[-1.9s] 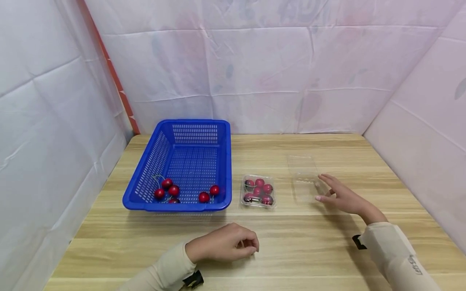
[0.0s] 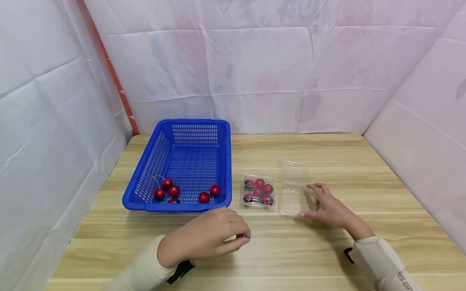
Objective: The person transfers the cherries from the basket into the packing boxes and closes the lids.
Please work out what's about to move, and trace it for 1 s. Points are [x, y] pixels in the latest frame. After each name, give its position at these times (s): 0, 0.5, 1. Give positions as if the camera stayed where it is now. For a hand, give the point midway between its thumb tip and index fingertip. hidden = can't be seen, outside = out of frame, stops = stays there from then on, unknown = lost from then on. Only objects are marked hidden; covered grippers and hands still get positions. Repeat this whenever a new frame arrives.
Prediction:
left hand: [254, 245] [242, 226] [226, 183]

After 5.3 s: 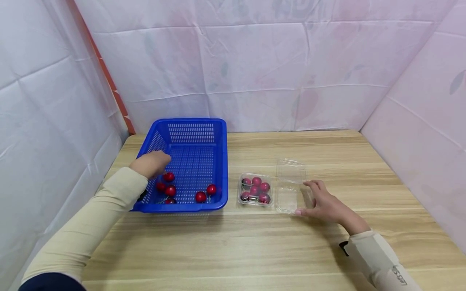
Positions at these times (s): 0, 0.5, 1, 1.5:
pair of red cherries: [165, 182] [167, 181] [180, 173] [190, 168]
left hand: [167, 174] [171, 175] [180, 176] [186, 171]

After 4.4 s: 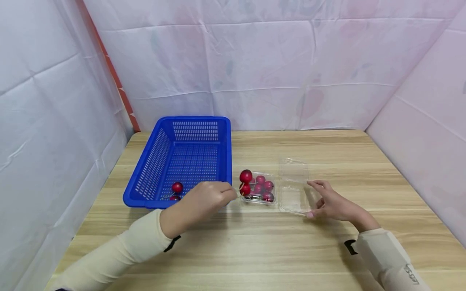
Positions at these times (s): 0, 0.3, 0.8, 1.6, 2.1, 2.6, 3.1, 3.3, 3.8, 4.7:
pair of red cherries: [245, 183] [255, 187] [269, 194] [295, 195] [300, 199] [304, 199] [301, 198] [305, 202] stops
left hand: [240, 198] [251, 203] [266, 209] [298, 208] [305, 208] [301, 207] [298, 206] [302, 208] [302, 207] [303, 211]

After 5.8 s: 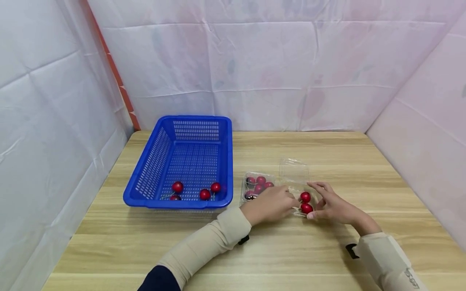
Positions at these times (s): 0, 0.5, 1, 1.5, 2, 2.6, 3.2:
left hand: [306, 212] [301, 229] [279, 239] [253, 251] [230, 241] [210, 186] [210, 158]

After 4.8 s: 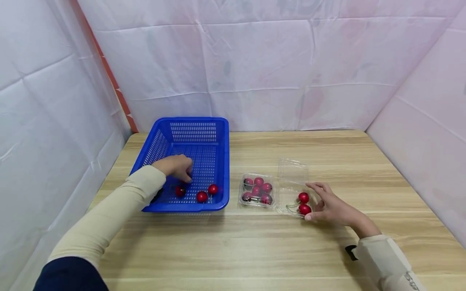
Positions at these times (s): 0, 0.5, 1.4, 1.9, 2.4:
pair of red cherries: [183, 185] [190, 179] [192, 173] [192, 173] [196, 171]

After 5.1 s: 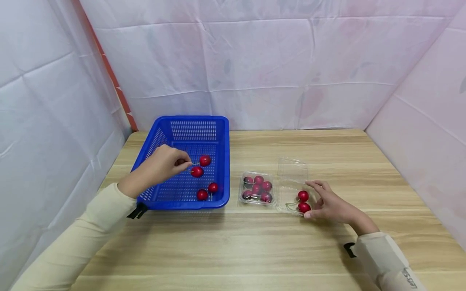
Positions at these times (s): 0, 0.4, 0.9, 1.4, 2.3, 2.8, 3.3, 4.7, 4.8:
pair of red cherries: hidden [210, 170] [224, 176] [237, 186] [263, 194] [274, 199] [291, 197] [294, 200] [294, 200]

